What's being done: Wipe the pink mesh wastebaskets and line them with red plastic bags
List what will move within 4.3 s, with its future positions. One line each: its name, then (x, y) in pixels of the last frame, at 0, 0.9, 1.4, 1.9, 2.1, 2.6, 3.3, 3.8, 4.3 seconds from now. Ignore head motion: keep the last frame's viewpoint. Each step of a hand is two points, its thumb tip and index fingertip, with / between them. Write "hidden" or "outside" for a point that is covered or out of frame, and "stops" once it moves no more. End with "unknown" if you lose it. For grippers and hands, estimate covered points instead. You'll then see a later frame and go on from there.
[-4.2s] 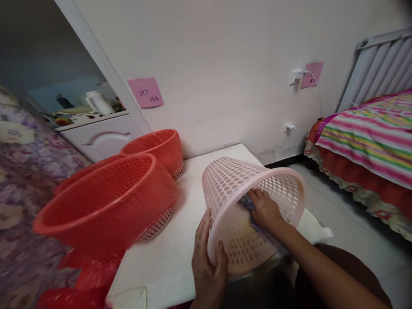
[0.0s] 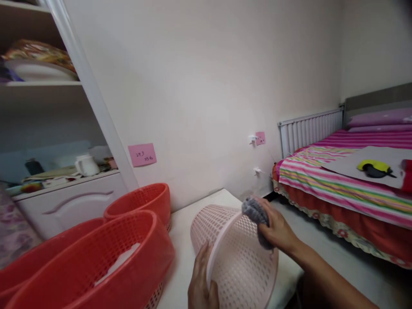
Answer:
pink mesh wastebasket: (233, 256) (233, 261) (233, 264) (230, 286) (230, 290) (228, 290) (224, 293) (227, 290) (229, 288)
grey and purple cleaning cloth: (257, 217) (253, 217) (251, 232) (238, 260) (244, 264) (281, 256) (272, 256) (297, 298) outside
right hand: (264, 225)/(251, 200) (254, 220)/(247, 209) (251, 237)/(243, 222) (243, 258)/(229, 240) (247, 261)/(235, 241) (273, 257)/(274, 242) (267, 260)/(265, 239) (294, 293)/(287, 287) (304, 308)/(289, 285)

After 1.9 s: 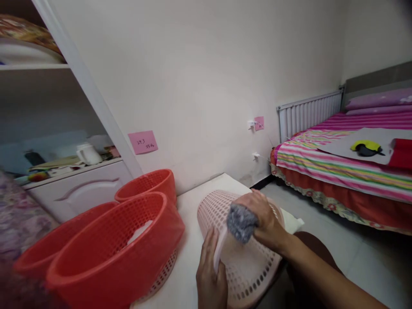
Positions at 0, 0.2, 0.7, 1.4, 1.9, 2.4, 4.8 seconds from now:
pink mesh wastebasket: (235, 245) (235, 248) (231, 250) (227, 253) (228, 252) (229, 250) hidden
grey and purple cleaning cloth: (241, 222) (246, 225) (277, 219) (270, 219) (290, 249) (299, 256) (294, 221)
left hand: (213, 260)/(214, 233) (217, 261)/(220, 234) (206, 272)/(205, 246) (205, 267)/(206, 243) unknown
right hand: (245, 221)/(233, 207) (249, 223)/(238, 209) (270, 222)/(271, 210) (265, 224)/(263, 208) (287, 247)/(281, 244) (295, 255)/(283, 242) (296, 212)/(290, 208)

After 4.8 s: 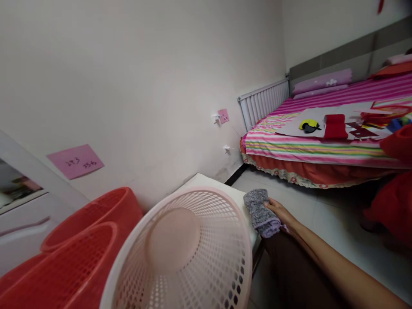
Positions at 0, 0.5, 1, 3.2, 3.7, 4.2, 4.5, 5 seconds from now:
pink mesh wastebasket: hidden hidden (171, 277) (196, 258) stops
grey and purple cleaning cloth: (261, 213) (252, 211) (251, 215) (254, 229) stops
right hand: (263, 202)/(258, 199) (254, 202)/(255, 196) (258, 210)/(257, 204) unknown

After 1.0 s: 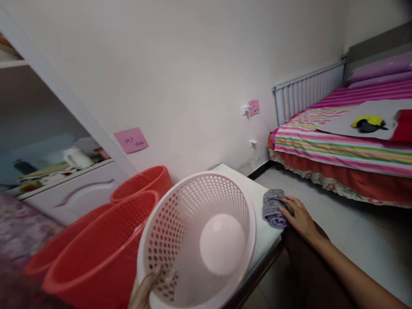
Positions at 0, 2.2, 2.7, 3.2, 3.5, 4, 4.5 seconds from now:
pink mesh wastebasket: (198, 240) (221, 232) stops
grey and purple cleaning cloth: (275, 209) (277, 223) stops
left hand: (165, 265)/(165, 248) outside outside outside outside outside outside

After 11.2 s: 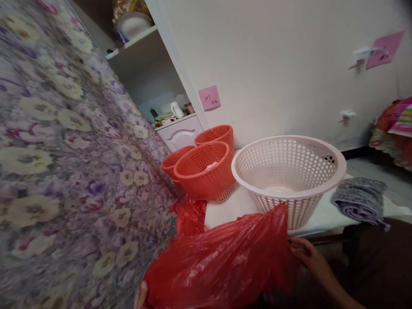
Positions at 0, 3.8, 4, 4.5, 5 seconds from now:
red plastic bag: (222, 264) (247, 214) (243, 202) (231, 213) (303, 201)
right hand: (292, 246)/(289, 241) (235, 188)/(230, 193) (263, 169)/(240, 169) (282, 231)/(275, 208) outside/(348, 170)

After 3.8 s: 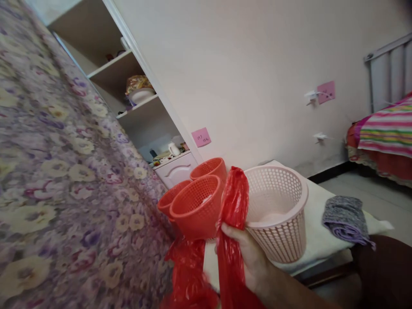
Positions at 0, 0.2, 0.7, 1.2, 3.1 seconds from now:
red plastic bag: (233, 249) (226, 237) (220, 250) (271, 231) (257, 217)
right hand: (222, 225)/(218, 230) (240, 206)/(223, 207) (264, 263)/(256, 240) (332, 224)/(299, 200) (311, 189)/(309, 188)

